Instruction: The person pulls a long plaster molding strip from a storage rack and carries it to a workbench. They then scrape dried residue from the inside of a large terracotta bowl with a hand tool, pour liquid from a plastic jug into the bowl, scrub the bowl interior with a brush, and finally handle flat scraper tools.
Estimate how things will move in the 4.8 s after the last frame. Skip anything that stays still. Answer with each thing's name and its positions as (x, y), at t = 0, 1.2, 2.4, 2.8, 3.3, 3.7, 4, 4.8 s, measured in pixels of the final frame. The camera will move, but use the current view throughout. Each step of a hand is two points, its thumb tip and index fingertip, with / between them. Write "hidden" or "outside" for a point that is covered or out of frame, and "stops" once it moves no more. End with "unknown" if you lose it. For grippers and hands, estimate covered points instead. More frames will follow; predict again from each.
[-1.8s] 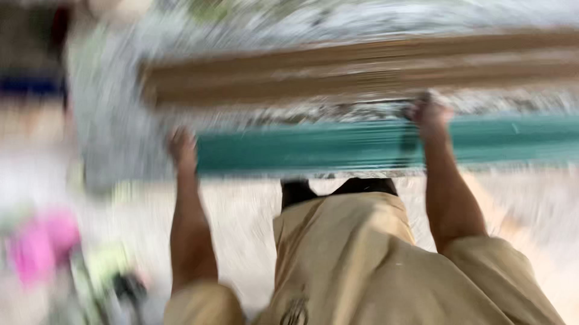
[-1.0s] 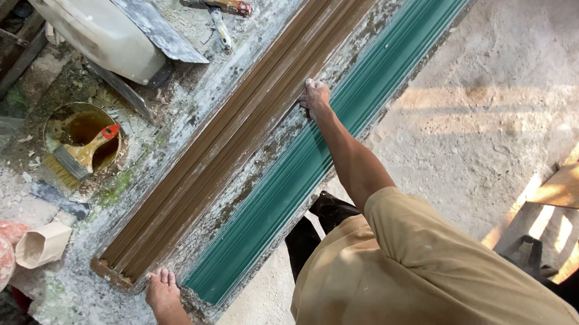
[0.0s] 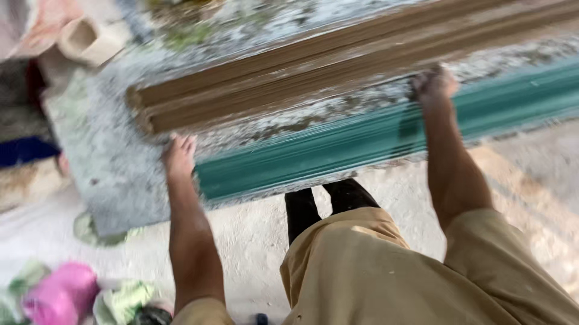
terracotta-orange plastic bucket: (38, 23) (65, 26) (109, 290) (135, 318) (123, 319) (107, 311) outside outside
left hand: (165, 129)/(179, 116) (145, 257)/(158, 255) (62, 295)/(88, 270) (85, 316)/(107, 290) outside/(74, 306) outside/(39, 306) outside outside
right hand: (439, 55)/(440, 66) outside (105, 301)/(118, 272) outside/(151, 301) outside/(156, 314) outside/(151, 303) outside/(134, 312) outside/(122, 300)

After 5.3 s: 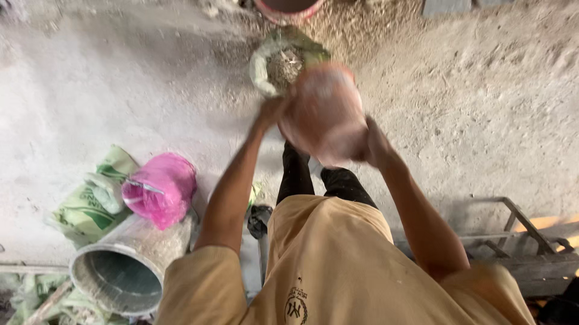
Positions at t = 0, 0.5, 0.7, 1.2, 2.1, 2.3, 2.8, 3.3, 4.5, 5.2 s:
terracotta-orange plastic bucket: (326, 114) (322, 28) (326, 56) (347, 77) (372, 112) (361, 107) (363, 112) (381, 53) outside (411, 70)
left hand: (296, 93)/(294, 95) (263, 42)/(278, 38) (279, 51)/(292, 53) (361, 95)/(352, 97) (354, 106)/(349, 97) (314, 58)/(310, 69) (314, 77)/(333, 72) (393, 112)/(389, 90) (370, 131)/(357, 121) (330, 71)/(329, 43)

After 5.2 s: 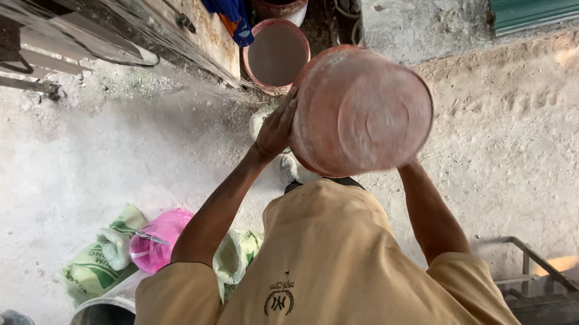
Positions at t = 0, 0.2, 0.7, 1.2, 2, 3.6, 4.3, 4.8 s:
terracotta-orange plastic bucket: (358, 110) (352, 102) (407, 33) (404, 29) (378, 13) outside outside outside
small hand scraper: hidden hidden hidden hidden hidden hidden outside (383, 51)
left hand: (298, 113)/(292, 93) (295, 111)/(284, 89) (280, 151)/(277, 150) (302, 147)/(297, 146) (348, 41)/(343, 39) (381, 29)/(368, 31) outside (398, 2)/outside
right hand: (381, 111)/(388, 93) (382, 103)/(388, 87) (400, 60)/(403, 61) (452, 34)/(444, 49) (371, 94)/(370, 87) unknown

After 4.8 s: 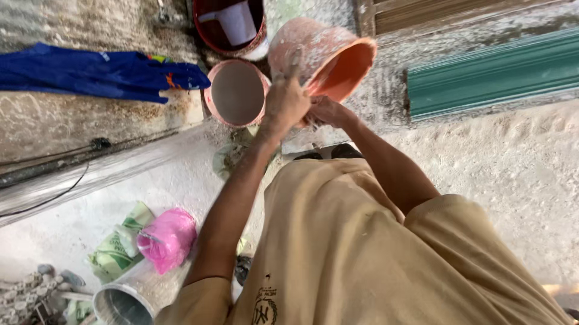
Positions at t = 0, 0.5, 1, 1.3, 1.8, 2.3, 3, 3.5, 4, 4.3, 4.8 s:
terracotta-orange plastic bucket: (321, 65) (321, 67) (314, 70) (302, 80) (294, 100) (292, 104) (299, 97) (284, 102) (294, 100) (287, 104) (296, 95)
small hand scraper: (312, 117) (319, 87) (327, 53) (289, 124) (299, 108) (309, 91) (289, 121) (296, 93) (309, 86) (295, 112) (318, 113)
left hand: (304, 91)/(294, 51) (303, 78)/(294, 43) (292, 93)/(278, 57) (279, 119)/(266, 107) (280, 138)/(259, 121) (279, 140)/(255, 120) (284, 133)/(257, 113) (277, 138)/(253, 125) (284, 146)/(262, 134) (278, 146)/(268, 136) (290, 137)/(284, 138)
right hand: (306, 104)/(303, 96) (308, 89)/(302, 72) (319, 81)/(314, 58) (289, 108)/(288, 94) (292, 121)/(292, 110) (300, 112)/(305, 92) (298, 130)/(288, 121) (295, 120)/(290, 99) (303, 111)/(298, 94) (303, 131)/(293, 120) (323, 132)/(316, 114)

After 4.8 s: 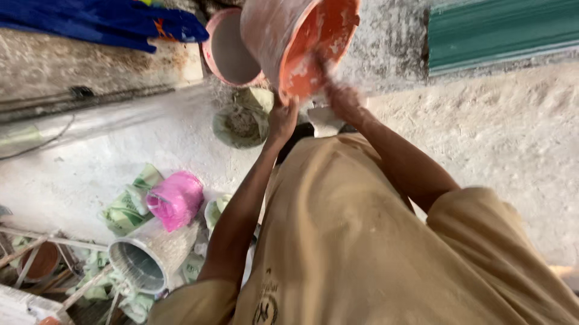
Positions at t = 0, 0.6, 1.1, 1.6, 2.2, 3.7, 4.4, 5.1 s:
terracotta-orange plastic bucket: (299, 43) (301, 46) (299, 40) (310, 35) (312, 41) (302, 50) (299, 52) (300, 43)
small hand scraper: (324, 67) (334, 58) (313, 85) (340, 54) (348, 44) (343, 60) (340, 54) (313, 78)
left hand: (290, 93)/(285, 94) (295, 91)/(295, 95) (300, 93)/(297, 96) (297, 92)/(271, 71) (293, 83)/(259, 55) (301, 93)/(287, 81) (293, 88)/(277, 73) (300, 90)/(291, 82)
right hand: (329, 90)/(321, 68) (324, 86)/(328, 69) (323, 91)/(321, 91) (340, 78)/(340, 54) (336, 69)/(339, 52) (341, 102)/(343, 76) (337, 85)/(338, 70) (324, 93)/(322, 77)

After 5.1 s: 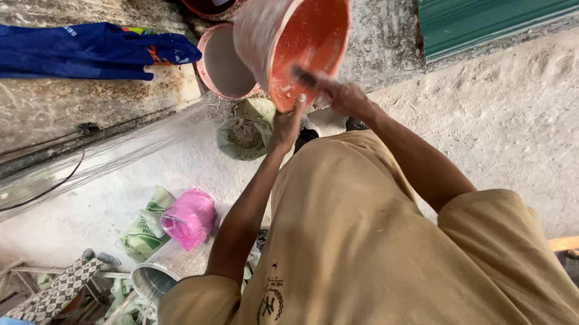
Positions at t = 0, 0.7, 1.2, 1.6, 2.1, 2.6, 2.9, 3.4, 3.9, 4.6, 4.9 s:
terracotta-orange plastic bucket: (291, 47) (293, 54) (291, 55) (290, 55) (290, 53) (290, 54) (291, 58) (283, 61) (288, 63) stops
small hand scraper: (308, 79) (315, 86) (300, 102) (296, 90) (293, 81) (300, 74) (300, 99) (304, 90) (304, 83) (308, 64) (303, 93)
left hand: (298, 93)/(287, 87) (292, 97)/(278, 92) (287, 100)/(270, 93) (285, 100)/(256, 92) (276, 96)/(250, 84) (291, 97)/(272, 83) (290, 98)/(267, 87) (283, 105)/(264, 97) (285, 98)/(262, 87) (278, 99)/(255, 89) (281, 104)/(255, 94)
right hand: (322, 93)/(318, 77) (322, 101)/(321, 86) (319, 103)/(311, 91) (306, 101)/(298, 94) (299, 90)/(303, 81) (307, 93)/(309, 86) (317, 106)/(314, 100) (317, 102)/(315, 92) (310, 106)/(313, 91) (320, 100)/(307, 82) (321, 109)/(310, 93)

